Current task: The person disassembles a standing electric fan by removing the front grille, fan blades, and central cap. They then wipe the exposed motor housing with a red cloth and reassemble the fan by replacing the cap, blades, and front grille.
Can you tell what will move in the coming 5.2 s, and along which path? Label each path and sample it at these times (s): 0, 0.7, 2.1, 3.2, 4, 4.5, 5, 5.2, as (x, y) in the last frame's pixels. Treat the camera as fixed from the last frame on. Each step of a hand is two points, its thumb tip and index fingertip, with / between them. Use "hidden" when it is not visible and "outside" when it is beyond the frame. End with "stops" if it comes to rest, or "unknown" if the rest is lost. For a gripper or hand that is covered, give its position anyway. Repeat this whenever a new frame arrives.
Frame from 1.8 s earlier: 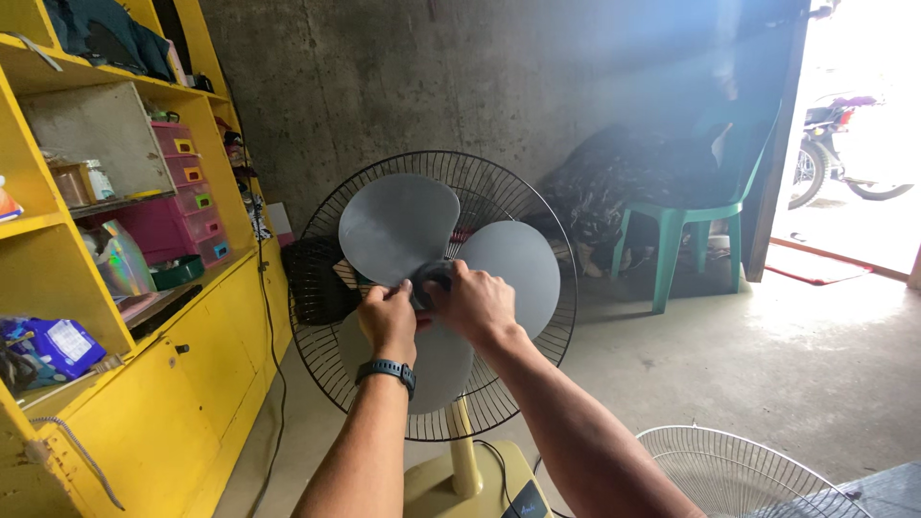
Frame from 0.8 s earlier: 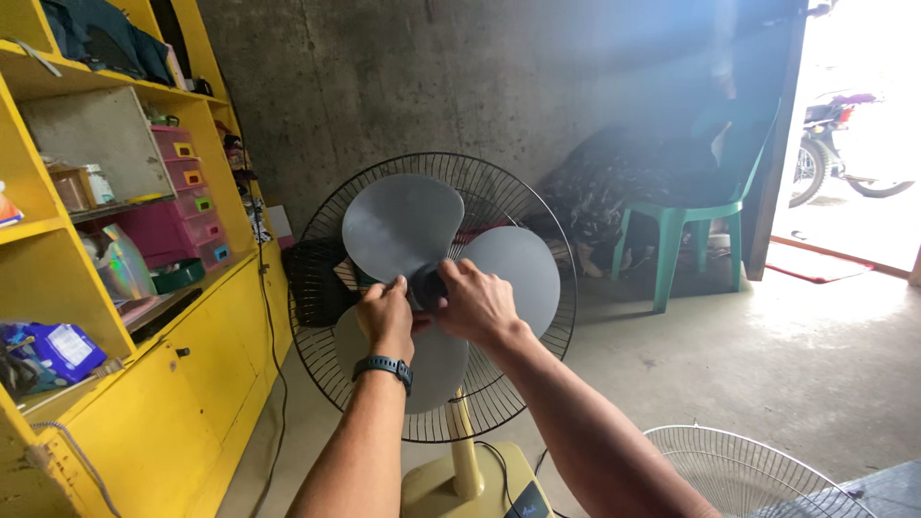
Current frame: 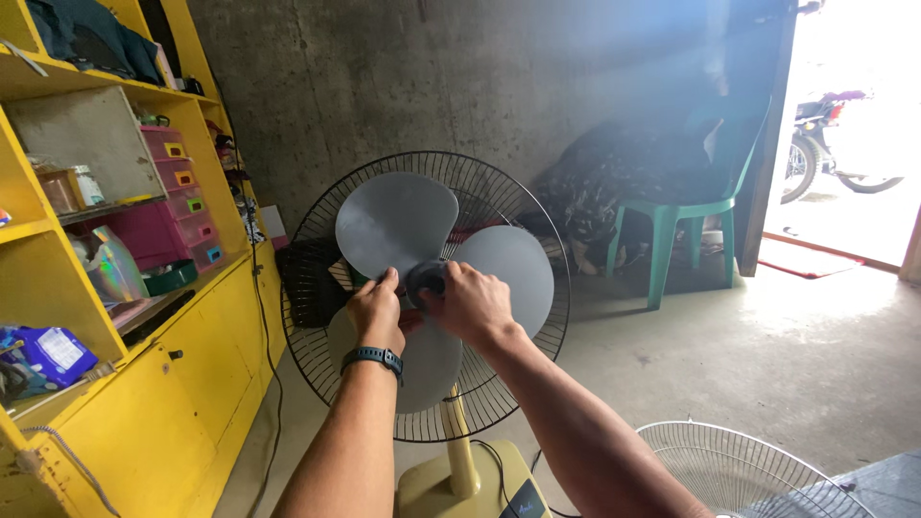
round black blade cap: (426, 285) (427, 287) (438, 288) (496, 384) outside hidden hidden hidden
grey three-blade fan propeller: (427, 283) (428, 284) (429, 285) (440, 313) stops
left hand: (391, 269)/(400, 274) (397, 270)/(407, 285) (400, 269)/(409, 285) (414, 319)/(418, 316) outside outside (481, 367)/(496, 375) (436, 321)/(437, 314)
right hand: (424, 296)/(452, 280) (423, 289)/(454, 283) (434, 301)/(448, 276) (479, 378)/(495, 358) outside outside (488, 369)/(490, 353) (458, 320)/(473, 299)

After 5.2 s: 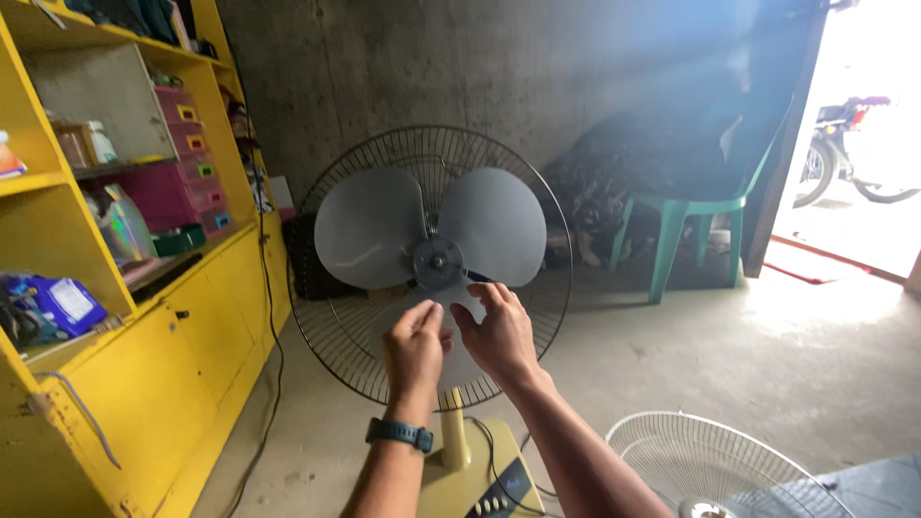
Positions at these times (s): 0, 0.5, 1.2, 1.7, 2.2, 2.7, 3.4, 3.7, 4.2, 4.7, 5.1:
grey three-blade fan propeller: (437, 263) (437, 267) (443, 260) (453, 264) (568, 345) (706, 481) (729, 501) stops
left hand: (436, 306)/(437, 300) (387, 267)/(396, 282) (391, 259)/(416, 263) (398, 262)/(413, 266) (508, 329)/(529, 338) (654, 480)/(647, 483) (653, 503)/(643, 496) (604, 451)/(599, 442) (472, 368)/(467, 353) (529, 455)/(532, 445) (578, 497)/(575, 492)
right hand: (457, 307)/(473, 287) (442, 271)/(478, 268) (444, 263)/(468, 293) (455, 264)/(474, 293) (566, 339)/(564, 357) (681, 478)/(699, 517) outside (627, 455)/(647, 446) (492, 378)/(507, 365) (565, 505)/outside outside

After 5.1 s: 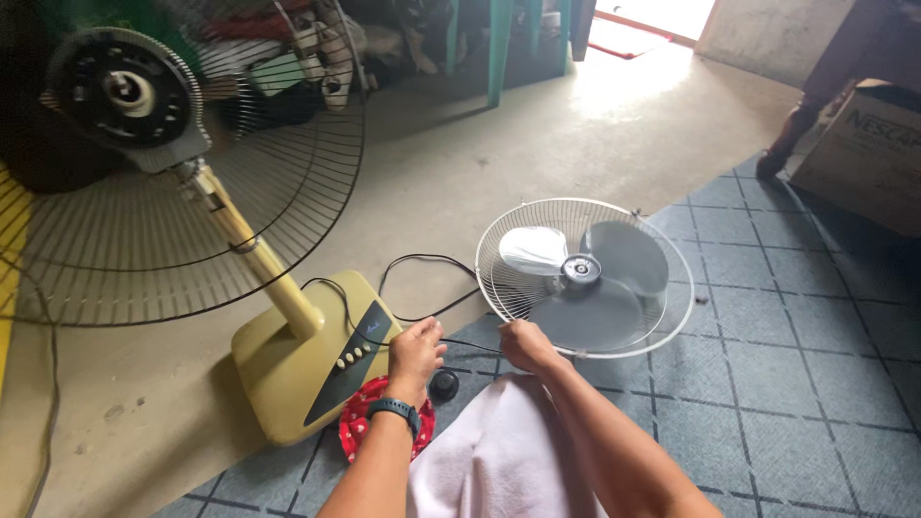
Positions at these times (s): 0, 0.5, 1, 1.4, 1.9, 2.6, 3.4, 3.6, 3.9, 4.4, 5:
grey three-blade fan propeller: (581, 269) (599, 240) (605, 237) (602, 246) stops
white wire front grille: (584, 278) (601, 248) (606, 244) (616, 255) stops
black star-shaped ring nut: hidden hidden (559, 335) (533, 342) (351, 359) (307, 344) (250, 324) (241, 305) (242, 278) (232, 288) (227, 321)
red cloth with white hearts: (380, 422) (380, 422) (380, 422) (380, 422) (380, 422) (270, 379) (312, 270) (275, 265) (256, 255) (262, 266) (263, 291)
left hand: (439, 325)/(437, 321) (482, 324)/(476, 319) (501, 333)/(494, 328) (505, 341)/(496, 333) (342, 355)/(349, 352) (293, 382)/(306, 360) (242, 328)/(246, 321) (234, 310)/(238, 309) (250, 275)/(249, 280) (238, 291)/(238, 289) (222, 316)/(235, 322)
right hand: (505, 332)/(495, 327) (556, 325)/(546, 307) (586, 333)/(576, 315) (528, 353)/(529, 328) (390, 411)/(394, 393) (306, 406)/(289, 368) (311, 280)/(314, 265) (294, 274)/(290, 249) (268, 269)/(258, 240) (245, 283)/(244, 258) (250, 318)/(255, 279)

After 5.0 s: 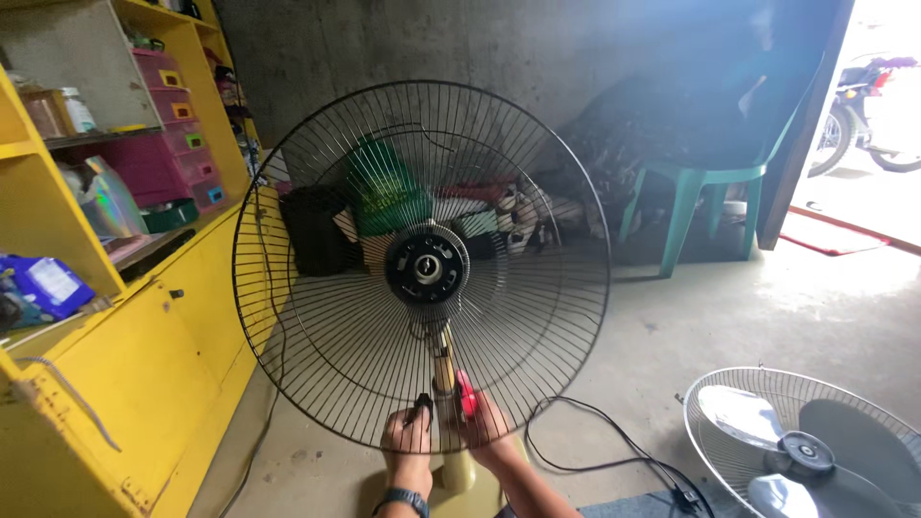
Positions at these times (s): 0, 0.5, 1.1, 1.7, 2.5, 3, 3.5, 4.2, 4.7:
black star-shaped ring nut: (422, 410) (441, 446) (476, 509) outside (470, 511) outside (487, 515) outside (460, 501)
red cloth with white hearts: (465, 396) (468, 490) (509, 510) outside outside (498, 504) outside outside outside
left hand: (421, 405)/(426, 413) (450, 484)/(463, 469) (454, 505)/(469, 490) (462, 501)/(484, 512) (464, 506)/(479, 503) (466, 515)/(481, 504) outside (478, 513)/outside (445, 498)/(461, 491)
right hand: (445, 415)/(454, 381) outside/(462, 481) (507, 500)/(493, 497) outside/(499, 504) outside/(521, 515) (492, 511)/(490, 494) outside/(507, 491) outside/(500, 484) outside

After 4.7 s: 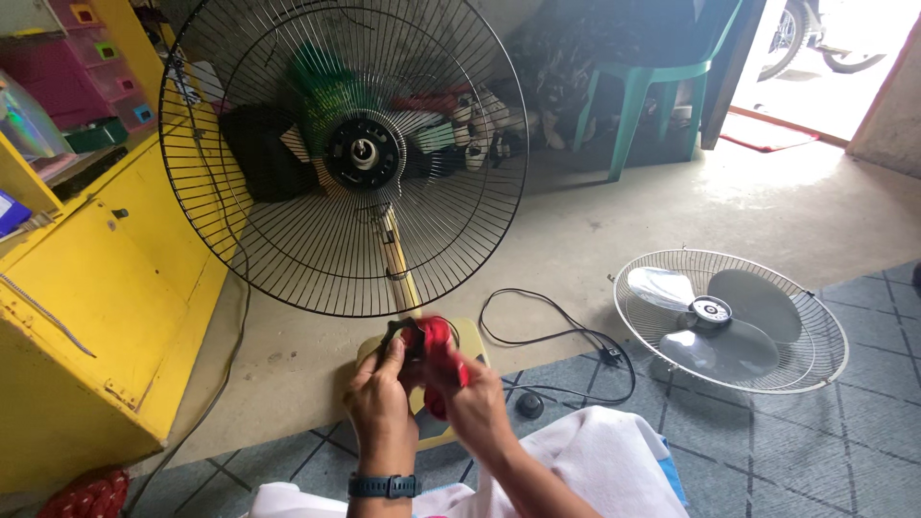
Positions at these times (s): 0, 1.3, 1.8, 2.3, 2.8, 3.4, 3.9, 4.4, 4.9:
black star-shaped ring nut: (404, 342) hidden hidden hidden (411, 354) (433, 360) (430, 365) (426, 369) (432, 358)
red cloth with white hearts: (439, 363) (433, 328) (445, 327) (421, 348) (448, 332) (458, 369) (450, 383) (445, 373) (451, 384)
left hand: (391, 339)/(406, 337) (403, 345)/(421, 341) (401, 346)/(423, 343) (394, 338)/(409, 338) (383, 341)/(408, 342) (443, 377)/(431, 356) (419, 373)/(407, 329) (414, 366)/(420, 357) (424, 366)/(425, 356)
right hand: (429, 364)/(422, 360) (431, 376)/(426, 329) (417, 372)/(417, 320) (414, 381)/(411, 334) (438, 367)/(435, 333) (455, 355)/(443, 355) (452, 365)/(434, 369) (443, 369)/(438, 347) (440, 380)/(429, 380)

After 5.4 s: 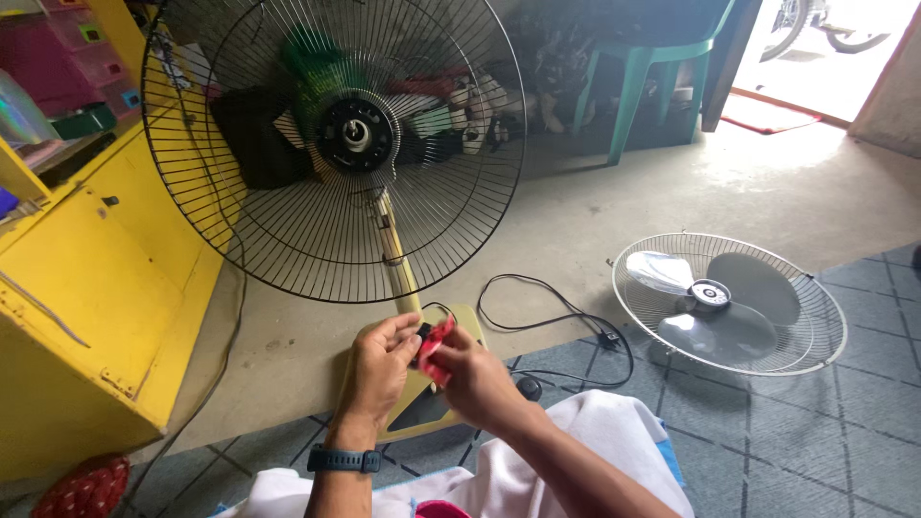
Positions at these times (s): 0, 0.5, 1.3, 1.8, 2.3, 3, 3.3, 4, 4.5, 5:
black star-shaped ring nut: (423, 338) (423, 351) hidden hidden hidden hidden (404, 349) (406, 351) (407, 353) (413, 336)
red cloth with white hearts: (436, 351) (437, 360) (418, 364) (425, 339) (409, 374) (400, 369) (462, 344) (406, 341) (446, 425) (434, 463)
left hand: (418, 335)/(421, 315) (414, 341)/(420, 323) (402, 345)/(415, 323) (404, 343)/(415, 328) (388, 345)/(401, 338) (389, 350)/(396, 342) (385, 344)/(396, 329) (385, 359)/(393, 342) (397, 354)/(397, 353) (402, 340)/(404, 335)
right hand: (434, 371)/(424, 362) (455, 374)/(442, 367) (429, 400)/(407, 347) (426, 376)/(413, 335) (432, 398)/(405, 364) (426, 381)/(406, 357) (454, 340)/(442, 326) (421, 369)/(408, 345) (440, 409)/(436, 396) (434, 350)/(436, 335)

